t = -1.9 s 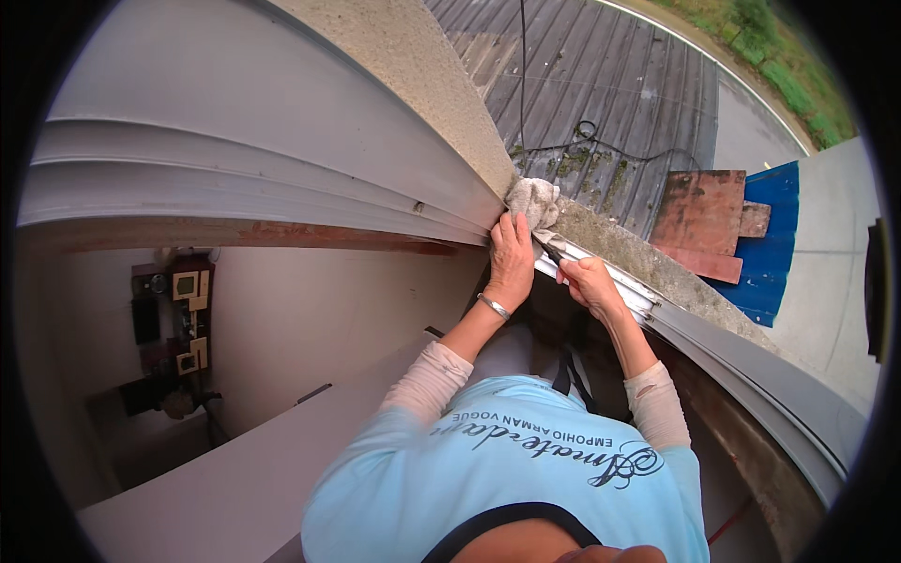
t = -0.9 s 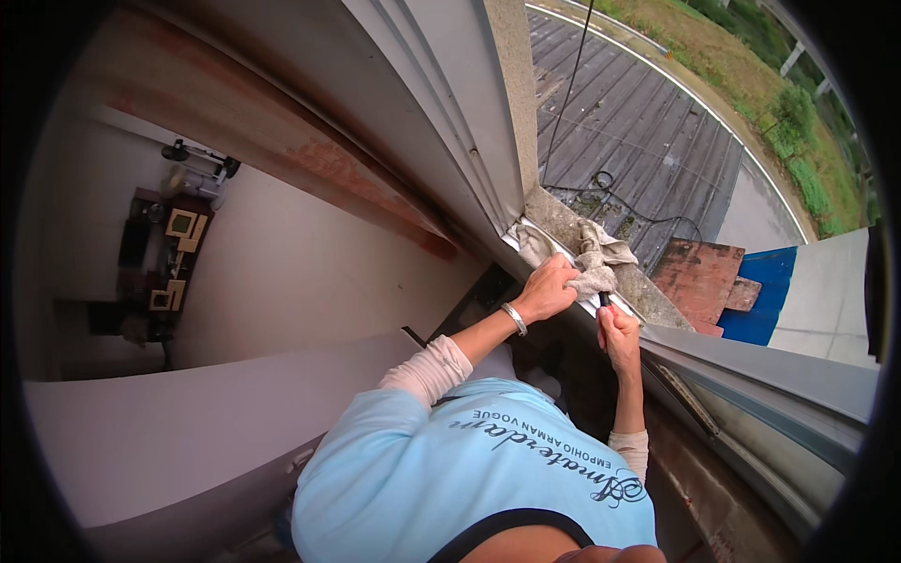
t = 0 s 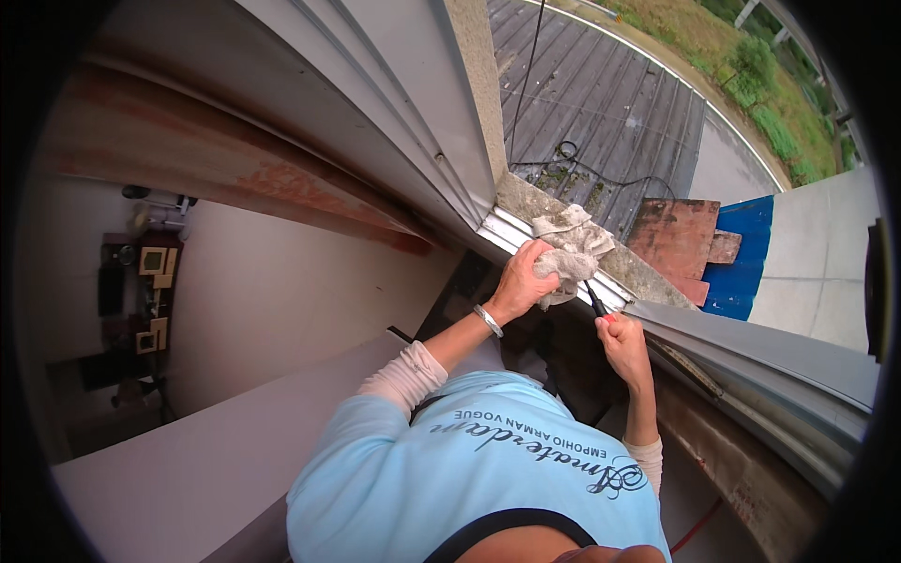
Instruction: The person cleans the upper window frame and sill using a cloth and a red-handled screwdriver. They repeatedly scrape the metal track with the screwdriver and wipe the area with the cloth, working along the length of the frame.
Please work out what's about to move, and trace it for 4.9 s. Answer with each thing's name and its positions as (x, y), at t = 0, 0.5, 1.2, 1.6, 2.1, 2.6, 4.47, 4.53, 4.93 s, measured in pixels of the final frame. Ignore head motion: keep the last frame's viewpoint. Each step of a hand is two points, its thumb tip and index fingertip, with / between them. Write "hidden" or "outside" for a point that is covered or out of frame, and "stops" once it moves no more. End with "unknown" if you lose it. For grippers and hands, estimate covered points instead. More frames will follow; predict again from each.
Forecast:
dirty white cloth: (570, 249) (554, 242) (522, 230) (528, 216) (538, 224) (531, 219) (530, 221) (529, 221) (515, 230)
red-handled screwdriver: (598, 308) (568, 266) (537, 211) (534, 252) (554, 239) (567, 258) (520, 257) (517, 255) (533, 193)
left hand: (558, 274)/(550, 256) (540, 275)/(534, 248) (528, 274)/(526, 255) (521, 280)/(524, 256) (541, 278)/(539, 262) (529, 273)/(524, 252) (501, 289)/(503, 267) (500, 291)/(500, 267) (503, 280)/(507, 256)
right hand: (594, 320)/(607, 337) (563, 280)/(575, 289) (554, 217)/(556, 218) (535, 258)/(542, 281) (557, 247)/(574, 256) (570, 267)/(584, 281) (516, 284)/(523, 283) (514, 282)/(520, 281) (550, 198)/(554, 192)

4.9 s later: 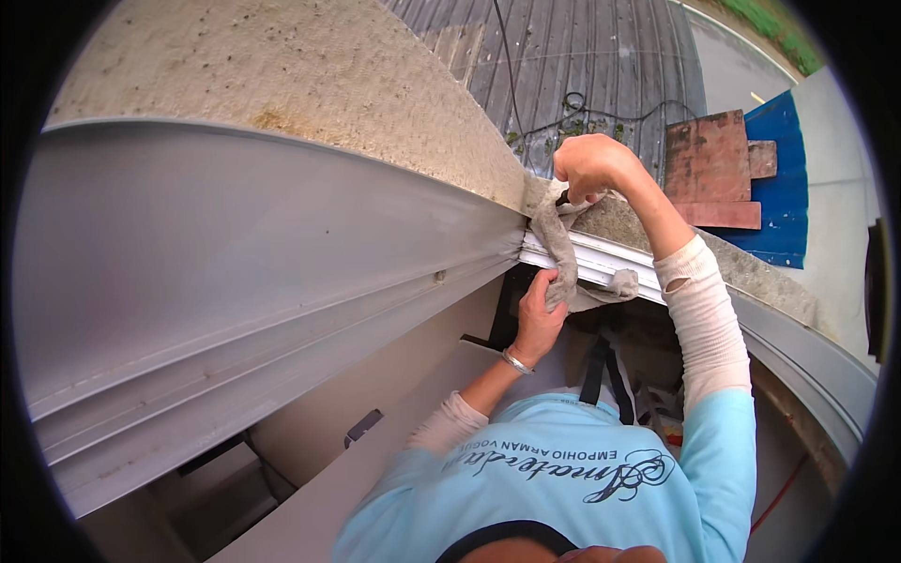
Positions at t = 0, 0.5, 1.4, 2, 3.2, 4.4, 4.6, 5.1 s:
dirty white cloth: (556, 242) (565, 230) (564, 237) (561, 226) (555, 260) (564, 239) (621, 243) (586, 244)
red-handled screwdriver: (563, 198) (617, 278) (592, 254) (590, 238) hidden (571, 321) (611, 322) (617, 314)
left hand: (560, 301)/(556, 275) (578, 296)/(578, 269) (564, 318)/(561, 293) (561, 292)/(557, 268) (571, 286)/(562, 266) (557, 314)/(555, 296) (596, 310)/(601, 286) (564, 324)/(562, 300)
right hand: (583, 198)/(586, 190) (606, 262)/(612, 280) (605, 266)/(612, 266) (602, 246)/(613, 242) (569, 225)/(577, 224) (576, 290)/(574, 322) (611, 295)/(609, 317) (587, 297)/(588, 301)

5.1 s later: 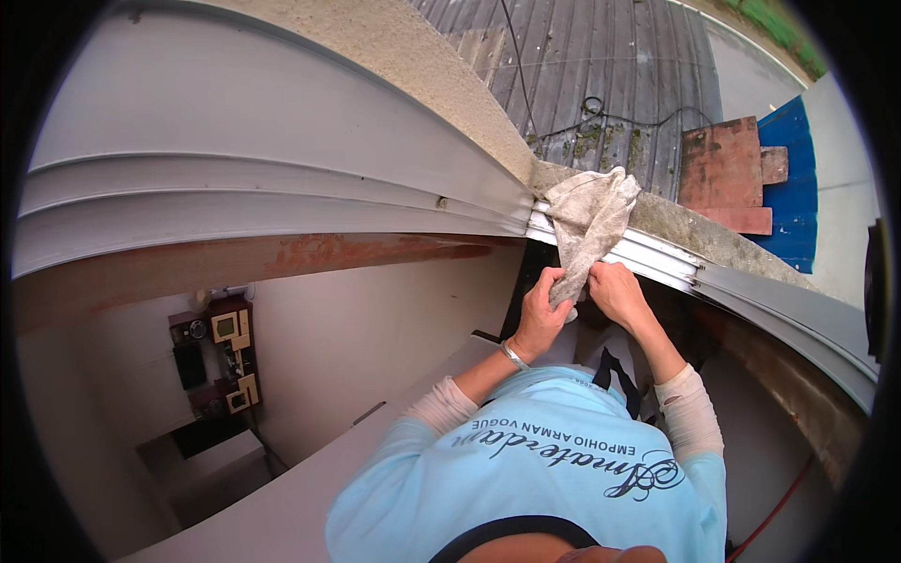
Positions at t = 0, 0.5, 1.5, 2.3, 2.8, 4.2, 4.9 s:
dirty white cloth: (590, 222) (588, 230) (644, 270) (593, 251) (568, 259) (566, 232) (565, 232)
left hand: (568, 298)/(566, 275) (592, 311)/(592, 282) (647, 342)/(651, 312) (595, 309)/(589, 289) (573, 301)/(567, 285) (562, 294)/(562, 279) (570, 298)/(568, 282)
right hand: (591, 275)/(592, 280) (626, 292)/(635, 315) (678, 298)/(686, 316) (620, 268)/(625, 268) (593, 227)/(598, 227) (584, 254)/(584, 261) (575, 255)/(579, 266)

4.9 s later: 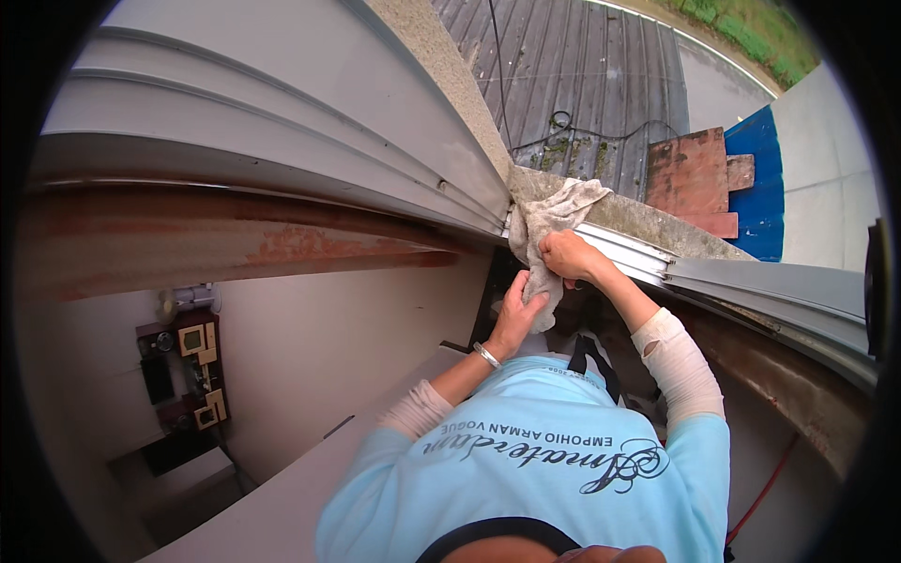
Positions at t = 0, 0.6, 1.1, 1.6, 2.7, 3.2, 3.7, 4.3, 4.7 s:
dirty white cloth: (541, 232) (540, 232) (539, 252) (540, 226) (606, 268) (519, 267) (501, 221) (504, 254) (520, 274)
red-handled screwdriver: hidden hidden (566, 253) (550, 259) (629, 268) (601, 284) (589, 275) (561, 258) (563, 252)
left hand: (548, 295)/(544, 280) (544, 304)/(540, 294) (549, 289)/(546, 278) (543, 302)/(540, 289) (593, 313)/(591, 287) (466, 249)/(454, 221) (463, 218)/(432, 193) (476, 272)/(448, 257) (522, 299)/(502, 279)
right hand: (551, 254)/(555, 265) (543, 274)/(546, 278) (544, 237)/(546, 244) (545, 270)/(550, 272) (622, 279)/(631, 310) (604, 306)/(614, 316) (604, 306)/(603, 310) (581, 283)/(583, 284) (539, 254)/(538, 252)

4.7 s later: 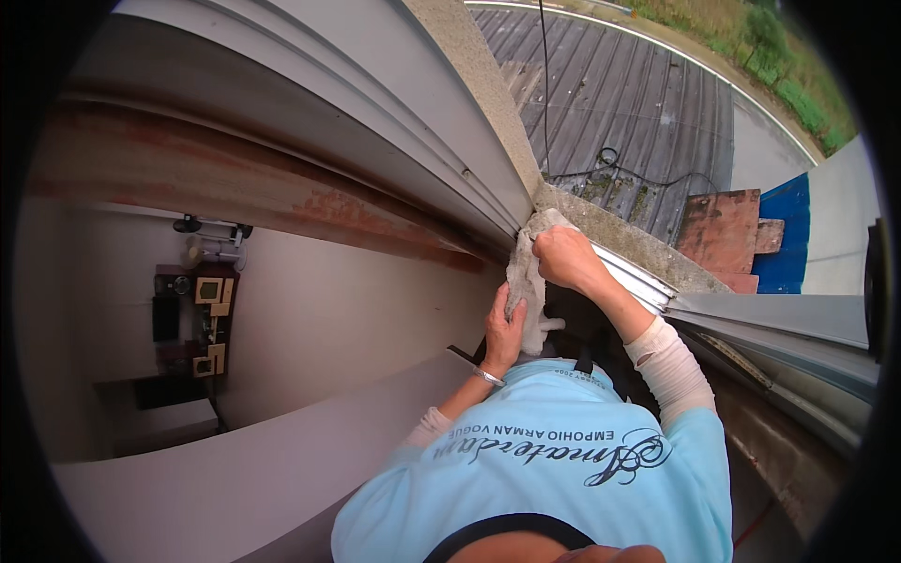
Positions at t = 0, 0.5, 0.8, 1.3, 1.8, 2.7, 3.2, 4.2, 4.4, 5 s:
dirty white cloth: (528, 274) (562, 259) (544, 250) (550, 246) (556, 248) (581, 259) (545, 256) (552, 254) (544, 251) (616, 306)
red-handled screwdriver: (572, 262) (575, 258) (560, 247) (560, 260) (575, 249) (597, 246) (558, 256) (560, 247) (581, 263) (644, 314)
left hand: (525, 297)/(511, 276) (568, 319)/(584, 299) (547, 295)/(552, 270) (550, 306)/(559, 288) (557, 291)/(562, 269) (588, 324)/(605, 301) (555, 321)/(565, 293) (562, 313)/(576, 289) (546, 306)/(557, 284) (585, 312)/(600, 307)
right hand: (548, 258)/(547, 256) (582, 285)/(588, 281) (569, 267)/(569, 266) (563, 275)/(562, 288) (575, 253)/(587, 276) (609, 262)/(611, 264) (571, 274)/(571, 272) (574, 267)/(575, 266) (561, 272)/(560, 271) (648, 338)/(646, 340)

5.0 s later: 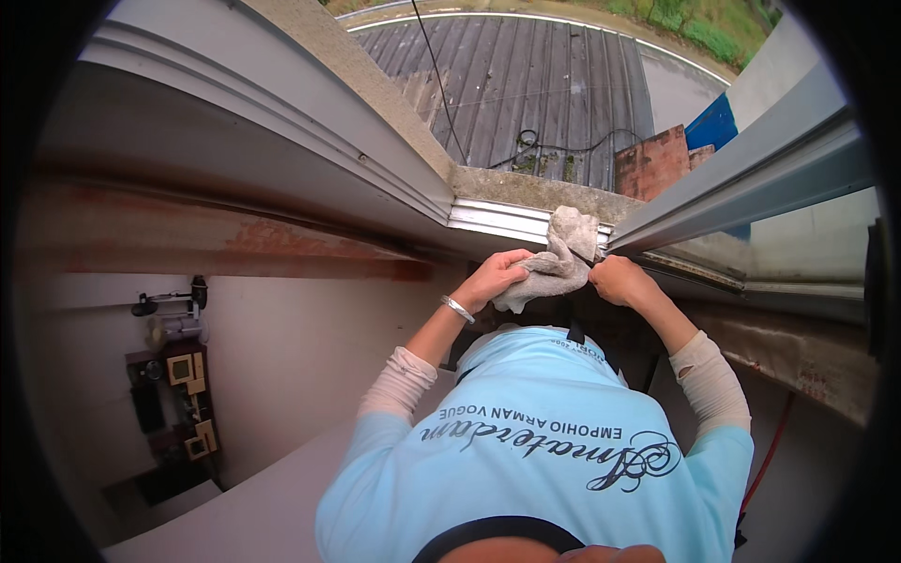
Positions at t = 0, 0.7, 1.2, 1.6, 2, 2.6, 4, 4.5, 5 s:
dirty white cloth: (556, 260) (465, 223) (484, 219) (590, 251) (478, 221) (597, 255) (610, 221) (511, 194) (577, 232)
red-handled screwdriver: (588, 262) (489, 211) (471, 187) (476, 190) (481, 193) (582, 205) (632, 278) (624, 293) (627, 297)
left hand: (527, 275)/(541, 267) (447, 236)/(441, 212) (491, 234)/(485, 221) (585, 257)/(589, 252) (466, 234)/(469, 228) (587, 237)/(587, 234) (602, 193)/(610, 195) (505, 180)/(499, 181) (572, 245)/(570, 244)
right hand: (601, 283)/(599, 286) (500, 213)/(507, 213) (463, 170)/(474, 182) (539, 187)/(546, 192) (473, 160)/(487, 178) (565, 164)/(575, 176) (652, 282)/(660, 312) (630, 300)/(645, 329) (633, 308)/(653, 334)

